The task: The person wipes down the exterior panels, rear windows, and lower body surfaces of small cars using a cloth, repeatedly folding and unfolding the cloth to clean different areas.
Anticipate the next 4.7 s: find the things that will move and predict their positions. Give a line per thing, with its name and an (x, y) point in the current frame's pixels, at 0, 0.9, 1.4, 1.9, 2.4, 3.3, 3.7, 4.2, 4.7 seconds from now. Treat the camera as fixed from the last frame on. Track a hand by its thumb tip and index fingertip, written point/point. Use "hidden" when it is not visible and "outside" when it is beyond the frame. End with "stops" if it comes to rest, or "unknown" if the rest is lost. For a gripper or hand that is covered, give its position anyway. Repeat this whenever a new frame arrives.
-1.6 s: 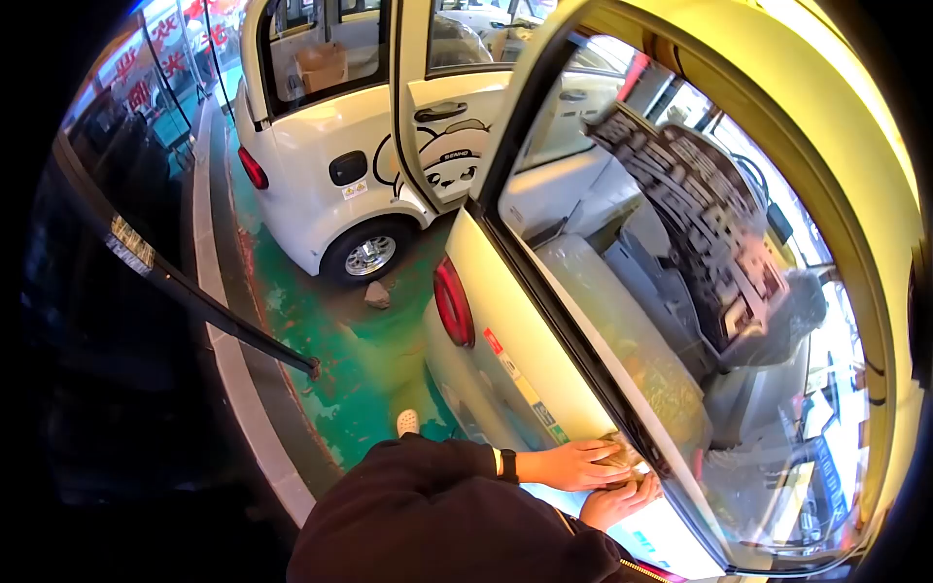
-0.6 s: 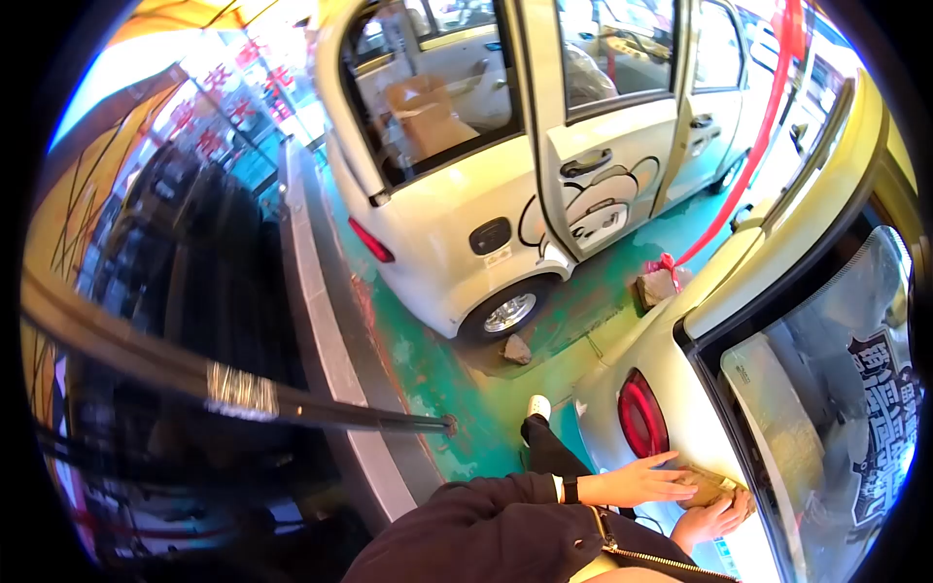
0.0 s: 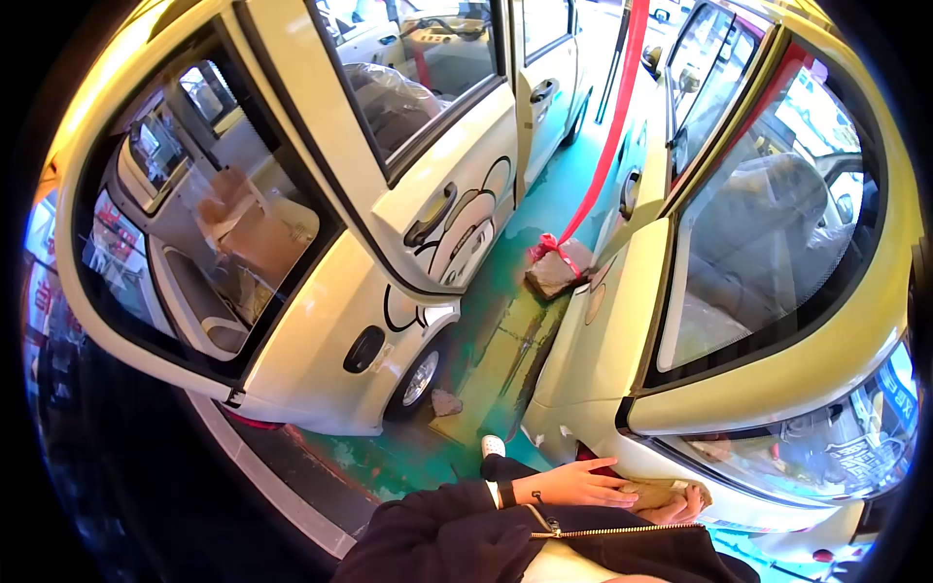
brown cleaning cloth: (656, 496) (621, 444) (660, 361) (645, 365) (642, 313) (636, 324) (649, 257) (641, 315) (597, 490)
left hand: (602, 501)/(633, 503) (569, 427)/(602, 431) (623, 369)/(649, 347) (617, 354)/(639, 349) (619, 294)/(642, 292) (625, 339)/(649, 325) (641, 265)/(661, 255) (624, 307)/(651, 306) (561, 478)/(567, 505)
right hand: (670, 487)/(676, 492) (623, 460)/(632, 459) (644, 385)/(637, 363) (612, 394)/(619, 368) (614, 333)/(634, 311) (612, 351)/(628, 340) (625, 279)/(642, 265) (613, 334)/(634, 313) (565, 505)/(576, 502)

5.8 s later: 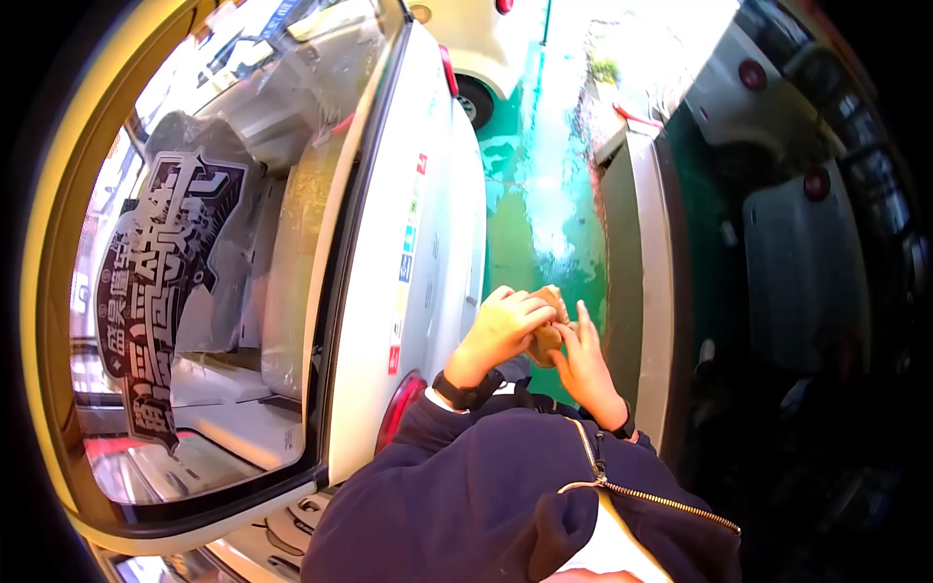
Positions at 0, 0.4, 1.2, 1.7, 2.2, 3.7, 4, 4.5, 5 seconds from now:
brown cleaning cloth: (548, 324) (525, 215) (523, 114) (506, 134) (479, 127) (387, 162) (386, 163) (390, 162) (404, 206)
left hand: (538, 322)/(547, 317) (513, 228)/(511, 210) (514, 112)/(510, 122) (488, 144)/(488, 156) (440, 177)/(437, 180) (381, 208)/(386, 211) (383, 206)/(387, 209) (389, 202)/(388, 207) (410, 226)/(406, 234)
right hand: (550, 354)/(562, 323) (549, 202)/(548, 191) (531, 126)/(535, 122) (522, 124)/(526, 122) (498, 87)/(490, 86) (381, 114)/(387, 119) (382, 115)/(388, 120) (380, 114)/(381, 118) (371, 163)/(378, 167)

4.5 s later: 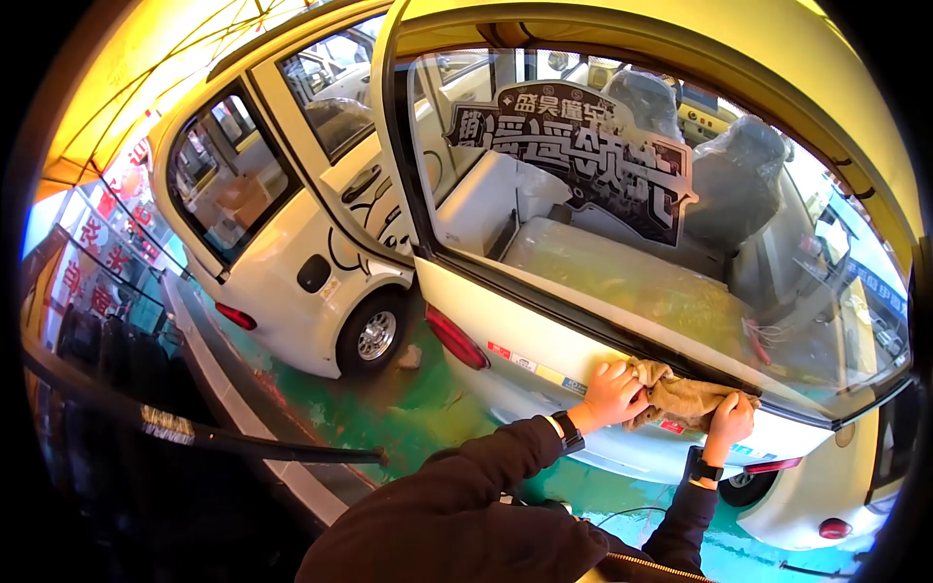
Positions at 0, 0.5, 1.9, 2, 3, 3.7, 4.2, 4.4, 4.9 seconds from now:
brown cleaning cloth: (682, 398) (633, 404) (538, 361) (522, 359) (487, 373) (472, 404) (499, 381) (493, 387) (512, 421)
left hand: (641, 390)/(635, 388) (611, 405)/(605, 399) (535, 338)/(530, 334) (517, 337)/(511, 332) (437, 358)/(442, 369) (438, 347)/(444, 340) (430, 328)/(440, 317) (432, 332)/(449, 316) (452, 329)/(478, 314)
right hand: (736, 393)/(733, 394) (684, 379)/(681, 385) (564, 338)/(564, 350) (543, 331)/(545, 342) (553, 364)/(579, 354) (555, 419)/(563, 429) (583, 432)/(595, 415) (590, 436)/(605, 426) (611, 526)/(632, 528)

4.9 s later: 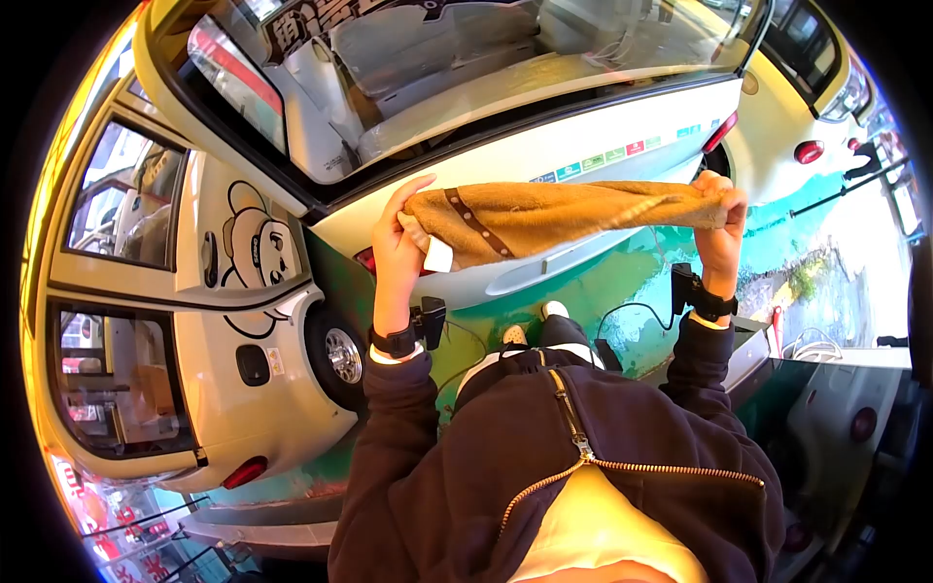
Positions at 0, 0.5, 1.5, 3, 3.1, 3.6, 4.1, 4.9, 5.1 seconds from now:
brown cleaning cloth: (554, 214) (562, 230) (533, 242) (529, 225) (526, 224) (542, 196) (555, 183) (516, 192) (515, 204)
left hand: (417, 214)/(427, 175) (438, 211)/(453, 187) (441, 260)/(440, 234) (410, 260)/(414, 257) (404, 255)/(408, 251) (399, 229)/(395, 232) (413, 221)/(404, 225) (466, 217)/(491, 203) (518, 217)/(514, 199)
right hand: (703, 212)/(718, 196) (681, 227)/(678, 213) (665, 221)/(652, 210) (642, 181)/(639, 169) (638, 176)/(636, 168) (688, 142)/(681, 134) (691, 134)/(688, 128) (519, 276)/(497, 240) (544, 275)/(529, 256)

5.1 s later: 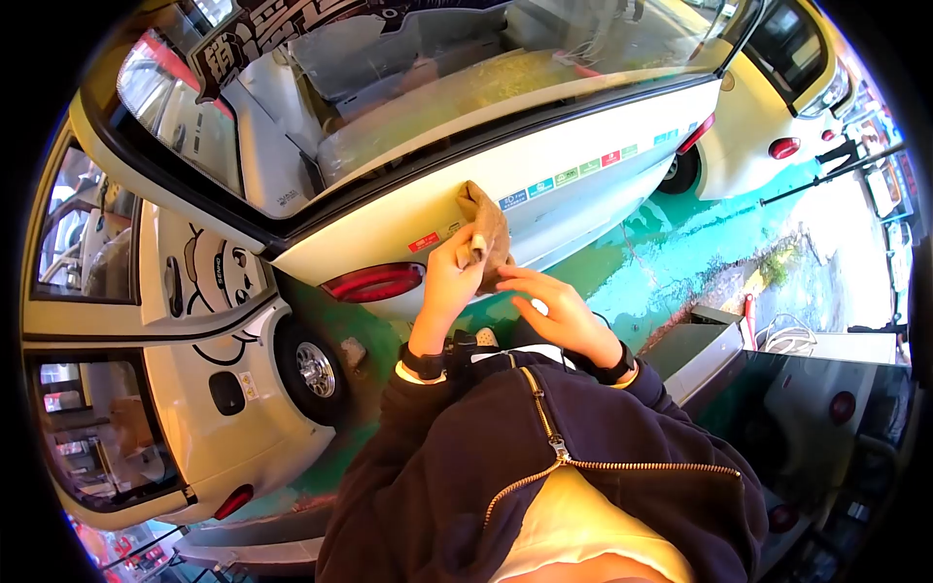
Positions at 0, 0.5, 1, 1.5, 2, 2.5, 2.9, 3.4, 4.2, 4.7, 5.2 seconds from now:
brown cleaning cloth: (485, 233) (467, 179) (475, 174) (499, 161) (619, 124) (630, 135) (680, 120) (704, 119) (790, 125) (795, 144) (804, 107)
left hand: (488, 247)/(484, 226) (435, 199)/(417, 160) (458, 213)/(442, 176) (496, 209)/(473, 179) (618, 163)/(609, 134) (620, 167)/(616, 136) (676, 159)/(670, 123) (698, 136)/(698, 122) (790, 134)/(782, 122) (801, 141)/(799, 135) (798, 106)/(807, 104)
right hand: (518, 309)/(502, 290) (480, 189)/(473, 158) (521, 157)/(520, 135) (490, 183)/(476, 168) (624, 143)/(619, 127) (646, 147)/(642, 133) (695, 132)/(696, 118) (719, 134)/(718, 119) (792, 133)/(798, 124) (797, 152)/(791, 142) (808, 109)/(812, 108)

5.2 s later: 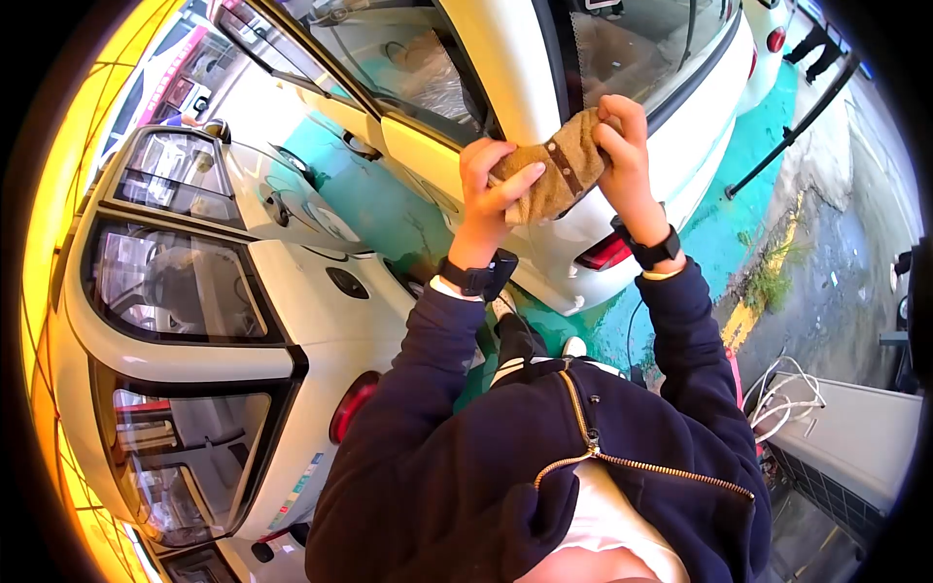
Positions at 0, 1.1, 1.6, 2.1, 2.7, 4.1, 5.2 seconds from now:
brown cleaning cloth: (554, 171) (567, 221) (561, 201) (560, 216) (565, 212) (654, 329) (776, 326)
left hand: (538, 180)/(539, 168) (539, 225)/(533, 209) (553, 201)/(546, 204) (558, 226)/(529, 227) (571, 223)/(533, 222) (624, 311)/(642, 314) (767, 301)/(776, 305)
right hand: (589, 146)/(593, 135) (602, 223)/(604, 217) (582, 179)/(593, 167) (573, 194)/(599, 207) (582, 199)/(600, 209) (674, 344)/(673, 340) (784, 348)/(786, 342)

